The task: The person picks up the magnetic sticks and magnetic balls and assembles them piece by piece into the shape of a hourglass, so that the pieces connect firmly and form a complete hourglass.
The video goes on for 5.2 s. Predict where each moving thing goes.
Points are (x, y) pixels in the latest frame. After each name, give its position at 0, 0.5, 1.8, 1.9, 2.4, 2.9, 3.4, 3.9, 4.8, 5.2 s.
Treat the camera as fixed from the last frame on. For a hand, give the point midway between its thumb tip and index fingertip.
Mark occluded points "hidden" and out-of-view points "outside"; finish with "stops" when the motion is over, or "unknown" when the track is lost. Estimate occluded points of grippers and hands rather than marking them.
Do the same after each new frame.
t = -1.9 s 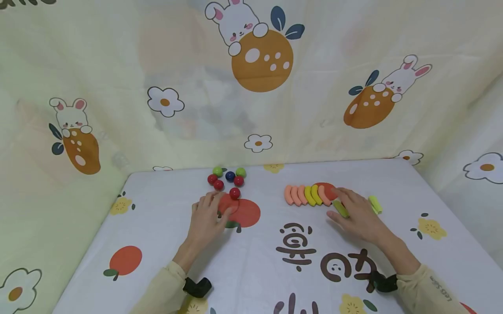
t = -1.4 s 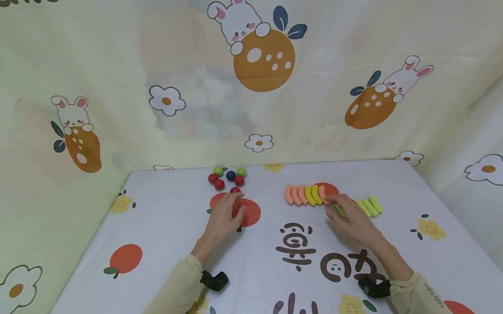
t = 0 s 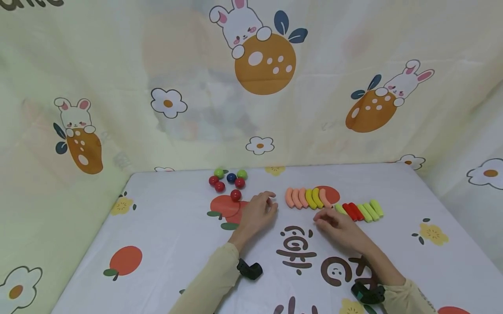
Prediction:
pink curved magnetic stick: (288, 198) (288, 198) (286, 201) (286, 201) (284, 205) (279, 210) (273, 213) (264, 217) (254, 227) (252, 229)
left hand: (283, 199) (293, 191) (292, 195) (292, 196) (289, 199) (284, 203) (280, 205) (272, 209) (262, 219) (262, 219)
right hand: (320, 219) (319, 222) (319, 223) (319, 223) (319, 223) (319, 224) (319, 224) (319, 224) (314, 224) (305, 220)

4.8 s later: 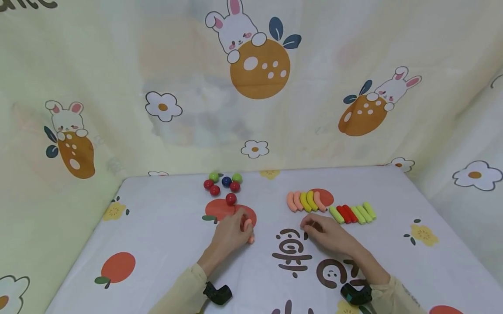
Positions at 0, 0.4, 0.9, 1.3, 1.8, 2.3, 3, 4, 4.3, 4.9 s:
red magnetic ball: (231, 199) (231, 199) (231, 199) (231, 199) (231, 199) (231, 199) (230, 200) (239, 203) (245, 205) (255, 212)
right hand: (309, 226) (300, 222) (277, 210) (267, 205) (253, 201) (247, 201) (241, 199) (245, 199) (252, 200) (261, 207)

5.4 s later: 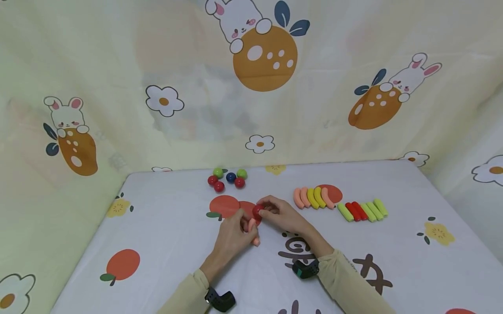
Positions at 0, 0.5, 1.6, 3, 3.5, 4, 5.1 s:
pink curved magnetic stick: (297, 198) (297, 198) (297, 198) (297, 198) (297, 196) (297, 195) (288, 205)
right hand: (265, 207) (265, 209) (266, 212) (279, 205) (292, 196) (304, 193) (291, 203)

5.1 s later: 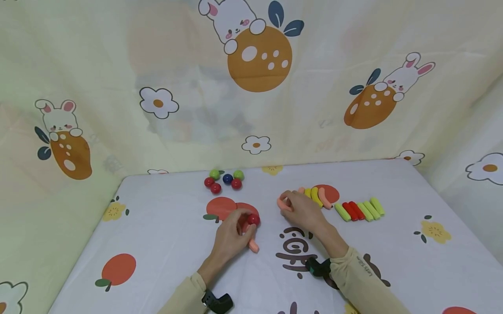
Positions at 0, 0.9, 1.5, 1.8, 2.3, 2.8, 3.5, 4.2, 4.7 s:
pink curved magnetic stick: (284, 206) (277, 208) (277, 209) (274, 211) (271, 214) stops
right hand: (288, 204) (281, 206) (280, 207) (279, 209) (275, 211) stops

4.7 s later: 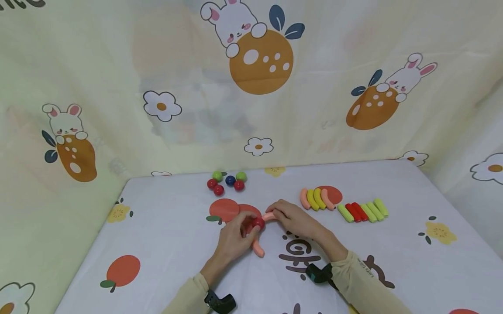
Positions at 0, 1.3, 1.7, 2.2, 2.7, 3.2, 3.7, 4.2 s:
right hand: (277, 212) (277, 214) (274, 206) (273, 212) (271, 215) (266, 198) (251, 190) (247, 189)

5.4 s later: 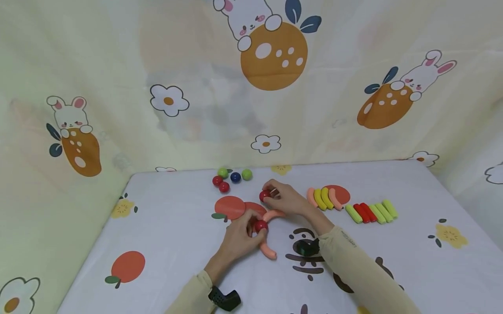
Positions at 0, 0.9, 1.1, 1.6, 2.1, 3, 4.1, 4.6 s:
red magnetic ball: (265, 195) (283, 200) (286, 202) (291, 208) (293, 215) (291, 222) (290, 221) (284, 214)
right hand: (271, 194) (288, 198) (291, 200) (296, 207) (300, 214) (296, 220) (320, 195) (339, 191)

